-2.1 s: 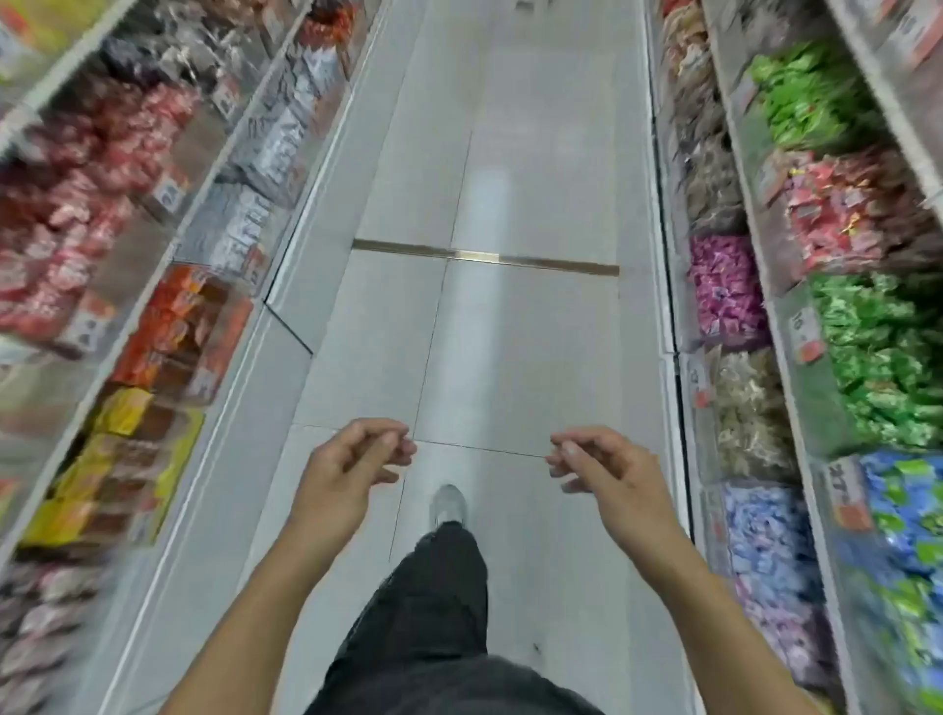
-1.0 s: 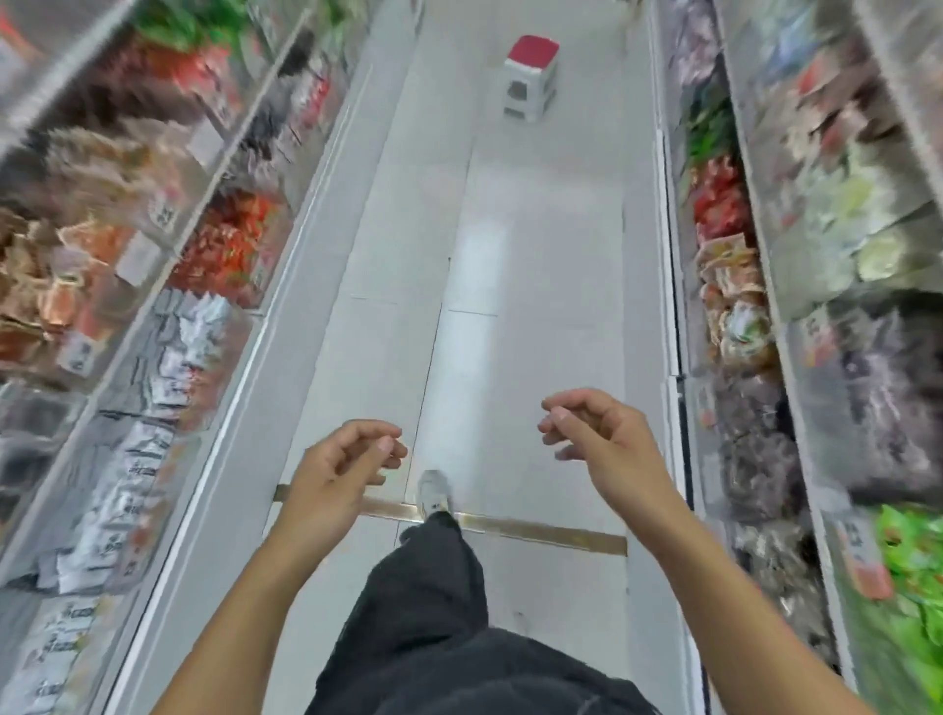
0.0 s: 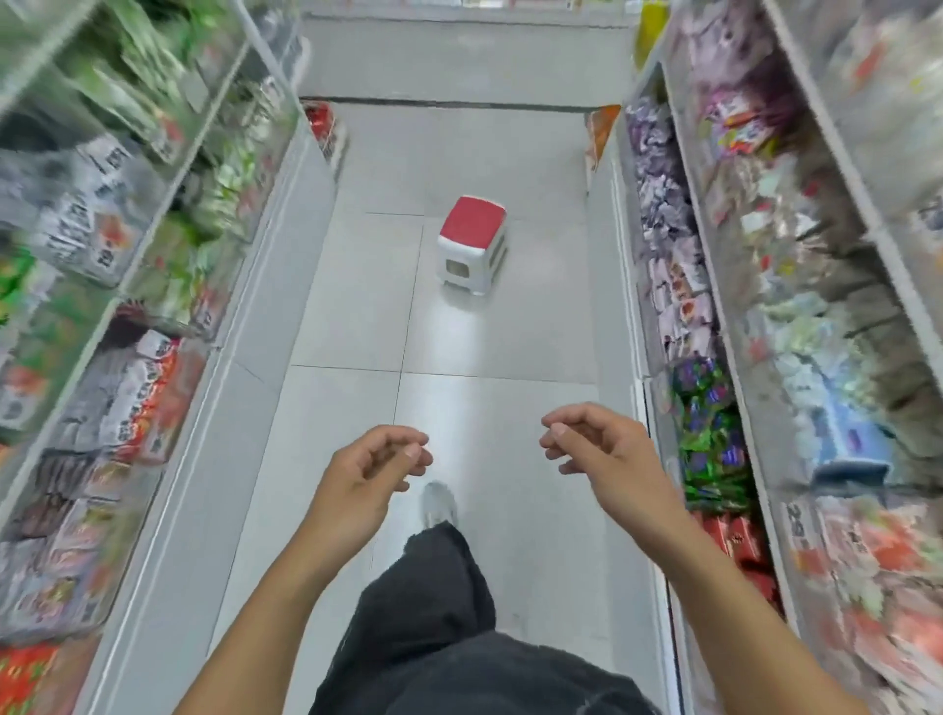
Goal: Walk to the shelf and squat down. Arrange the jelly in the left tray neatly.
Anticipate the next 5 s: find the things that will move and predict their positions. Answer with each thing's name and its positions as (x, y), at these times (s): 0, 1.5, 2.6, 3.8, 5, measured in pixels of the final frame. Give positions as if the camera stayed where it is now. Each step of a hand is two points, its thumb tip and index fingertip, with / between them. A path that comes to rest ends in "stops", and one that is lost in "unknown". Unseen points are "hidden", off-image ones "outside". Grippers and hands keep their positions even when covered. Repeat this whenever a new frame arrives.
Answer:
clear plastic tray: (650, 130) (650, 130) (646, 131) (625, 132) (625, 132)
left hand: (411, 449)/(427, 444) outside (623, 133)/(625, 133) (598, 100)/(596, 100) (601, 112)/(607, 109)
right hand: (558, 430)/(545, 429) (637, 2)/outside (626, 152)/(624, 155) (600, 112)/(605, 103) (628, 112)/(631, 121)

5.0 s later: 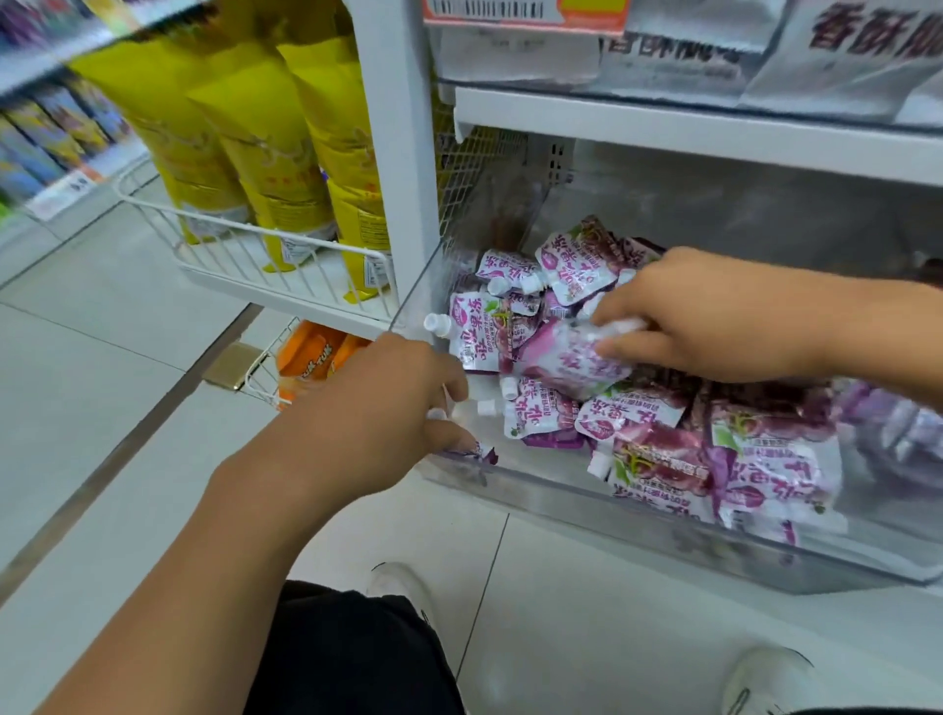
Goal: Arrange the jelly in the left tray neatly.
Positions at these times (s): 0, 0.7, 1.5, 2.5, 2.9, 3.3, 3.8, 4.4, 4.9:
purple and white jelly pouch: (466, 447) (486, 432) (480, 434) stops
purple and white jelly pouch: (479, 330) (479, 330) (476, 368) (480, 398) (493, 400) stops
purple and white jelly pouch: hidden hidden hidden (480, 361) (481, 364) (489, 379) (497, 388) (485, 383) (503, 398)
left hand: (482, 440)/(468, 402) (476, 417)/(466, 401) (479, 407)/(445, 388) (467, 403)/(441, 394) (477, 326)/(473, 329) (442, 359)/(459, 360) (509, 393)/(482, 365) (451, 363)/(444, 309) (476, 359)/(485, 334)
right hand: (588, 348)/(611, 354) (537, 420)/(489, 412) (526, 457)/(476, 343) (479, 379)/(478, 333) (497, 366)/(519, 366) (548, 466)/(594, 446) (575, 460)/(606, 468) (479, 323)/(491, 336) (521, 475)/(546, 395)

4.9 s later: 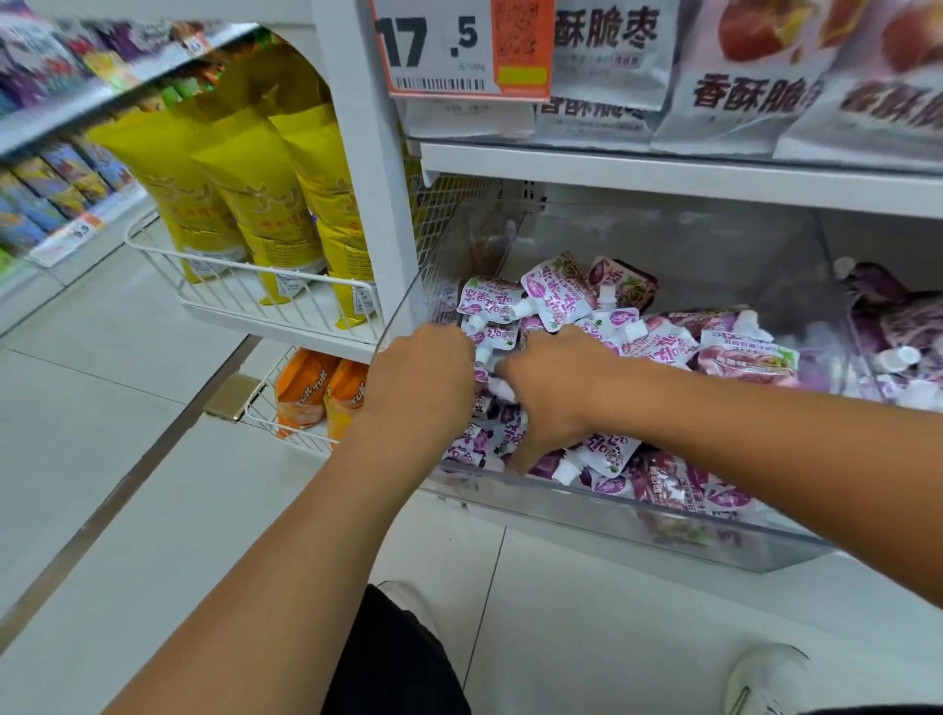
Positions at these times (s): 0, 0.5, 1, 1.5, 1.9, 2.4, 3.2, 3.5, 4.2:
purple and white jelly pouch: (483, 408) (479, 377) (473, 377) (481, 382) (489, 383) (467, 370) hidden hidden hidden
purple and white jelly pouch: (508, 420) (594, 415) (529, 378) (470, 354) (493, 346) (498, 348) (492, 342) (481, 342) (483, 363)
purple and white jelly pouch: (491, 299) (491, 299) (491, 299) (491, 299) (474, 291) (480, 319) (564, 385) (553, 315) (486, 289)
left hand: (457, 374)/(465, 351) (444, 365)/(458, 354) (422, 381)/(452, 356) (474, 362)/(439, 336) (463, 374)/(468, 351) (415, 372)/(410, 362) (447, 340)/(464, 323) (422, 359)/(446, 347) (477, 331)/(457, 267)
right hand: (502, 478)/(523, 404) (598, 444)/(599, 428) (587, 323)/(548, 334) (457, 353)/(462, 350) (526, 359)/(465, 296) (499, 329)/(484, 323) (596, 377)/(584, 372) (573, 344)/(609, 317) (505, 291)/(519, 284)

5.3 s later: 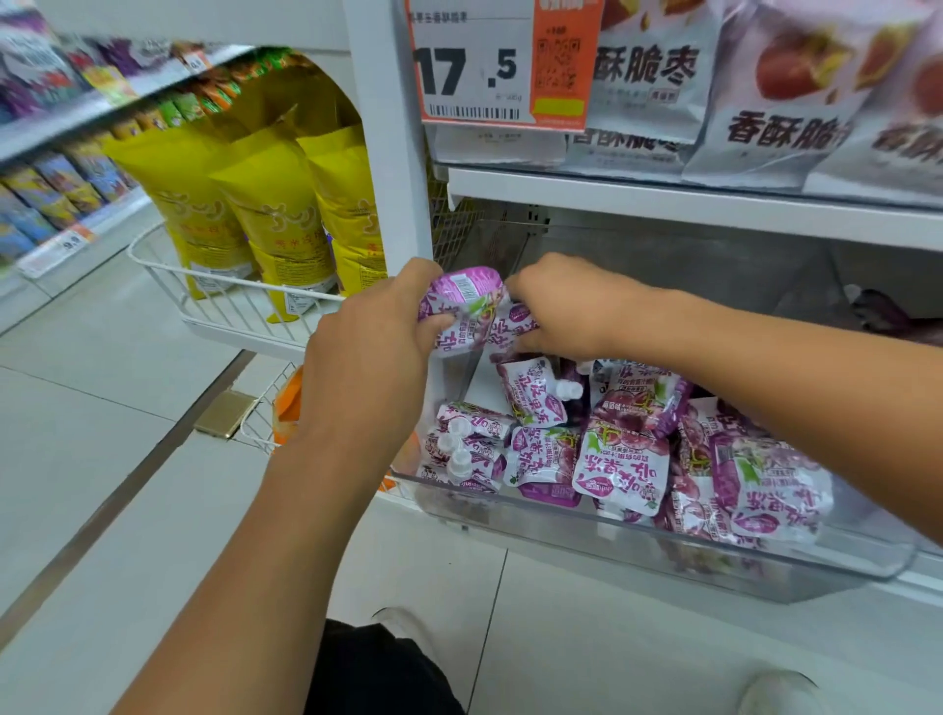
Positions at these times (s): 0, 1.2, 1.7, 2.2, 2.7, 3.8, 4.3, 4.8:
purple and white jelly pouch: (533, 389) (542, 400) (512, 336) (517, 350) (516, 342) stops
purple and white jelly pouch: (461, 307) (500, 388) (502, 399) stops
purple and white jelly pouch: (572, 307) (572, 307) (548, 310) (526, 312) (505, 314) stops
left hand: (447, 301)/(437, 269) (488, 374)/(481, 355) (459, 366)/(476, 344) (482, 350)/(476, 312) (480, 342)/(480, 334) (483, 335)/(483, 337) (482, 340)/(479, 323) (482, 341)/(478, 320)
right hand: (513, 342)/(534, 316) (552, 429)/(529, 381) (563, 317)/(514, 328) (526, 321)/(497, 311) (524, 341)/(510, 308) (537, 300)/(513, 290) (534, 342)/(555, 328) (530, 351)/(535, 327)

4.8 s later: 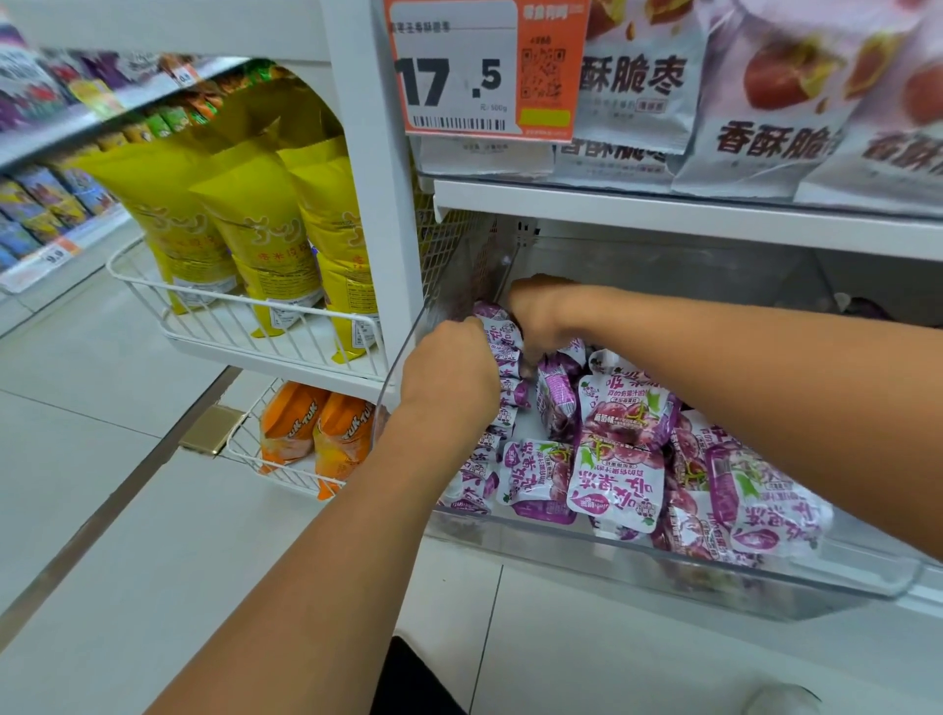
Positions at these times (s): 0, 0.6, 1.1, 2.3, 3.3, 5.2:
purple and white jelly pouch: (469, 489) (469, 489) (469, 489) (469, 489) (469, 489) (432, 490)
purple and white jelly pouch: (483, 450) (483, 450) (483, 450) (483, 450) (483, 450) (451, 461)
purple and white jelly pouch: (504, 358) (510, 394) hidden hidden (500, 395) (469, 412)
purple and white jelly pouch: (501, 419) (501, 419) (501, 419) (501, 419) (501, 419) (461, 437)
purple and white jelly pouch: (500, 329) (507, 364) (513, 364) (500, 363) (500, 367) (479, 386)
purple and white jelly pouch: hidden (555, 350) (539, 304) (504, 335) (498, 339) (486, 348)
purple and white jelly pouch: (556, 397) (556, 397) (556, 397) (548, 387) (506, 298) (494, 312)
left hand: (473, 354)/(468, 333) (492, 332)/(471, 304) (479, 330)/(481, 332) (516, 371)/(481, 326) (470, 377)/(475, 336) (434, 365)/(468, 336)
right hand: (522, 364)/(526, 339) (489, 345)/(484, 336) (575, 283)/(551, 294) (551, 428)/(557, 369) (539, 290)/(531, 287) (502, 343)/(458, 457)

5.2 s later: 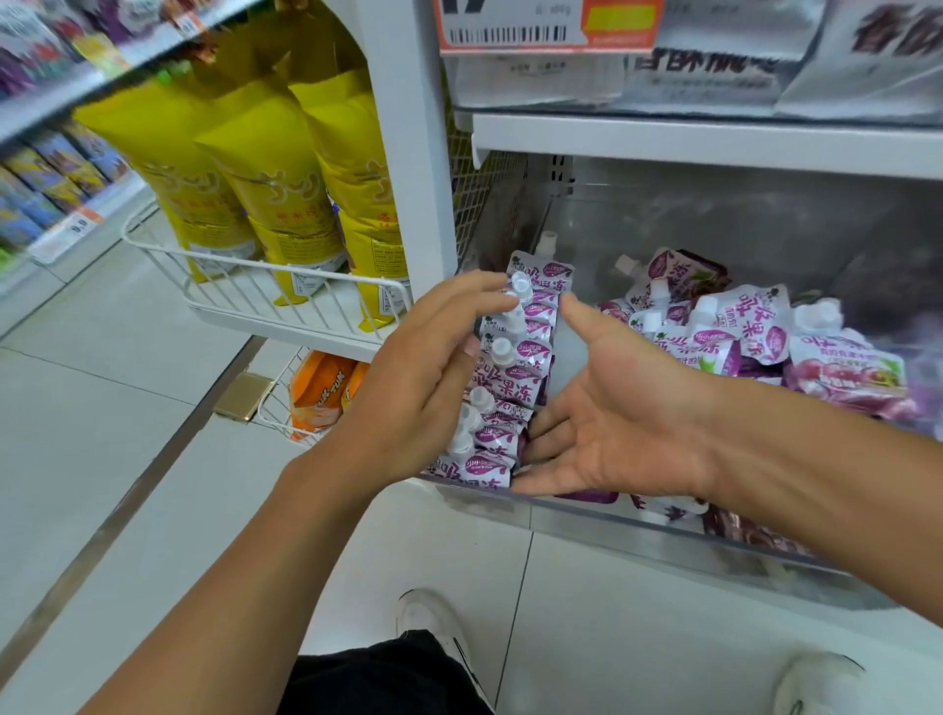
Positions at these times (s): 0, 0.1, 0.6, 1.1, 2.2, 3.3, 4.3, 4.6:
purple and white jelly pouch: (474, 467) (477, 469) (495, 469) (495, 469) (495, 469) (498, 467) hidden hidden
purple and white jelly pouch: (494, 436) (498, 440) (506, 436) (508, 431) (513, 437) (504, 439) hidden hidden
purple and white jelly pouch: (520, 354) (525, 356) (524, 353) (524, 353) (528, 345) (520, 356) (535, 330) (539, 333)
left hand: (472, 332)/(510, 299) (503, 353)/(519, 314) (510, 380)/(508, 336) (509, 369)/(518, 310) (514, 346)/(490, 340) (507, 440)/(486, 387) (542, 364)/(506, 282) (548, 349)/(512, 271)
right hand: (548, 306)/(497, 429) (550, 300)/(496, 440) (556, 234)/(502, 326) (551, 266)/(526, 286) (501, 374)/(536, 363) (573, 251)/(532, 335) (579, 218)/(539, 290) (578, 179)/(534, 249)

